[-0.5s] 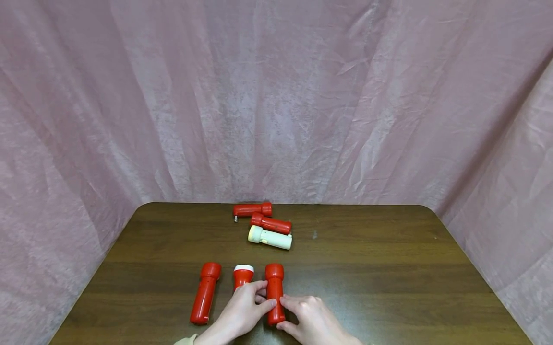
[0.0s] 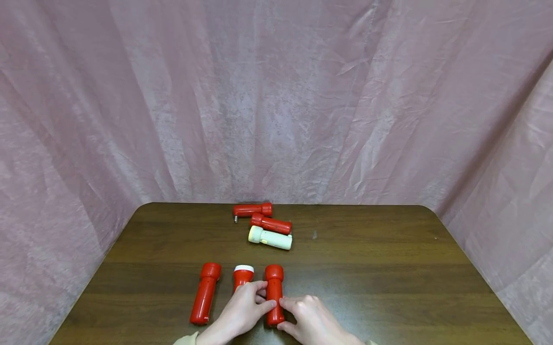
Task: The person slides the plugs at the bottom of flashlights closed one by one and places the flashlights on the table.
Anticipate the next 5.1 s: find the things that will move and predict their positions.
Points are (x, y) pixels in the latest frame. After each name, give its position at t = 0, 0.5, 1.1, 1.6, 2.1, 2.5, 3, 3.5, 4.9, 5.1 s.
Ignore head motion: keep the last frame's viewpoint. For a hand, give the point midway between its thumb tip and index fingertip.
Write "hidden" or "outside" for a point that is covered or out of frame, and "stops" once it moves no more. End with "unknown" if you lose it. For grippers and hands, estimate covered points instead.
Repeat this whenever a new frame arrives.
left hand: (270, 292) (270, 293) (271, 293) (271, 293) (270, 293) (271, 282) (262, 262) (262, 249) (260, 236) (260, 238)
right hand: (275, 317) (278, 319) (279, 318) (278, 316) (277, 316) (279, 302) (285, 285) (286, 269) (282, 241) (282, 242)

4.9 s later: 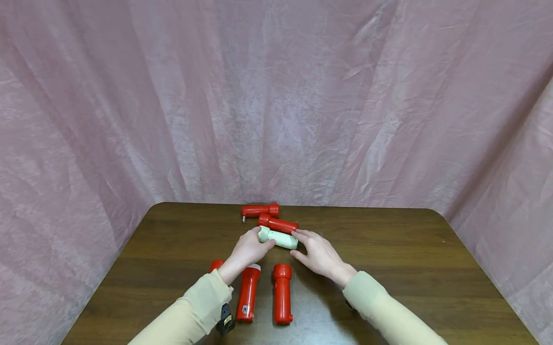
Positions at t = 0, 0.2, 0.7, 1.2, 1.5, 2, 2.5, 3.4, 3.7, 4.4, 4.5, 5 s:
left hand: (267, 235) (267, 237) (268, 240) (273, 234) (282, 240) (281, 244) (280, 243) (282, 237) (280, 238) (283, 236) (284, 236) (289, 237)
right hand: (289, 241) (288, 241) (289, 242) (295, 241) (298, 240) (300, 241) (297, 241) (296, 243) (295, 245) (300, 236) stops

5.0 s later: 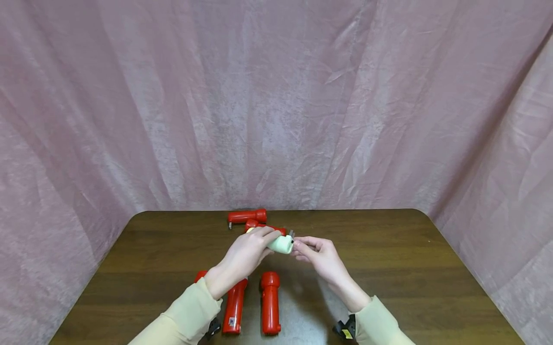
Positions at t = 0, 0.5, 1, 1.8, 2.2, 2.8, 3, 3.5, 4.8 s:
pale green flashlight: (270, 240) (273, 253) (276, 268) (275, 275) stops
left hand: (276, 244) (280, 257) (280, 271) (279, 275) stops
right hand: (291, 241) (295, 256) (296, 276) (294, 288) (292, 290) (291, 289) (291, 289) stops

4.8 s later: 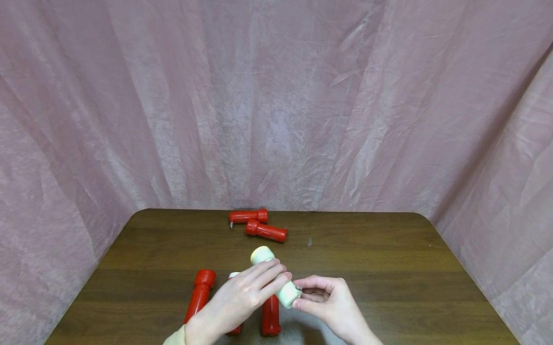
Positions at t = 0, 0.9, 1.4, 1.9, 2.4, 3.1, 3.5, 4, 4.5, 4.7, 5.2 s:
pale green flashlight: (276, 276) (277, 276) (283, 281) (293, 286) (300, 293) (301, 298) (302, 300) (301, 302) (299, 303) stops
left hand: (279, 276) (279, 279) (285, 285) (294, 293) (295, 301) (293, 305) (294, 305) stops
right hand: (290, 293) (289, 293) (295, 299) (304, 305) (309, 312) (309, 318) (310, 321) (310, 327) (310, 331) stops

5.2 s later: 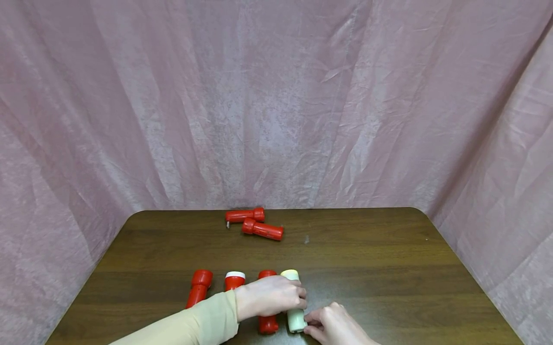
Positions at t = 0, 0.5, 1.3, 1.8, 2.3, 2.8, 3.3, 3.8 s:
left hand: (294, 306) (292, 308) (295, 308) (294, 302) (294, 277) (281, 249) (278, 235) (272, 233)
right hand: (306, 331) (304, 332) (305, 332) (308, 318) (312, 294) (310, 278) (302, 257) (297, 244)

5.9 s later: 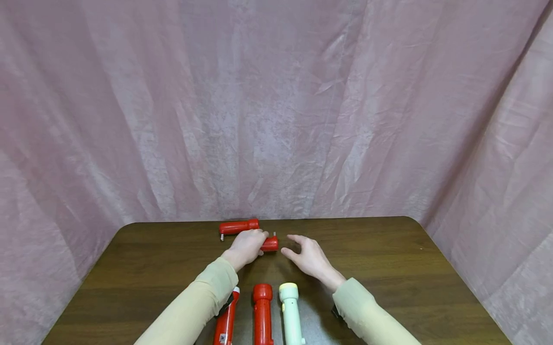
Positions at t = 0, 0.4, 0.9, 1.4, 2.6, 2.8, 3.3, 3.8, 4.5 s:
red flashlight: (258, 241) (262, 238) (265, 238) (270, 242) (281, 267) (282, 272) stops
left hand: (261, 247) (267, 241) (271, 241) (278, 244) (287, 268) (288, 274) (289, 279) (283, 276) (283, 276)
right hand: (283, 241) (286, 238) (290, 238) (292, 240) (302, 269) (303, 277) (302, 284) stops

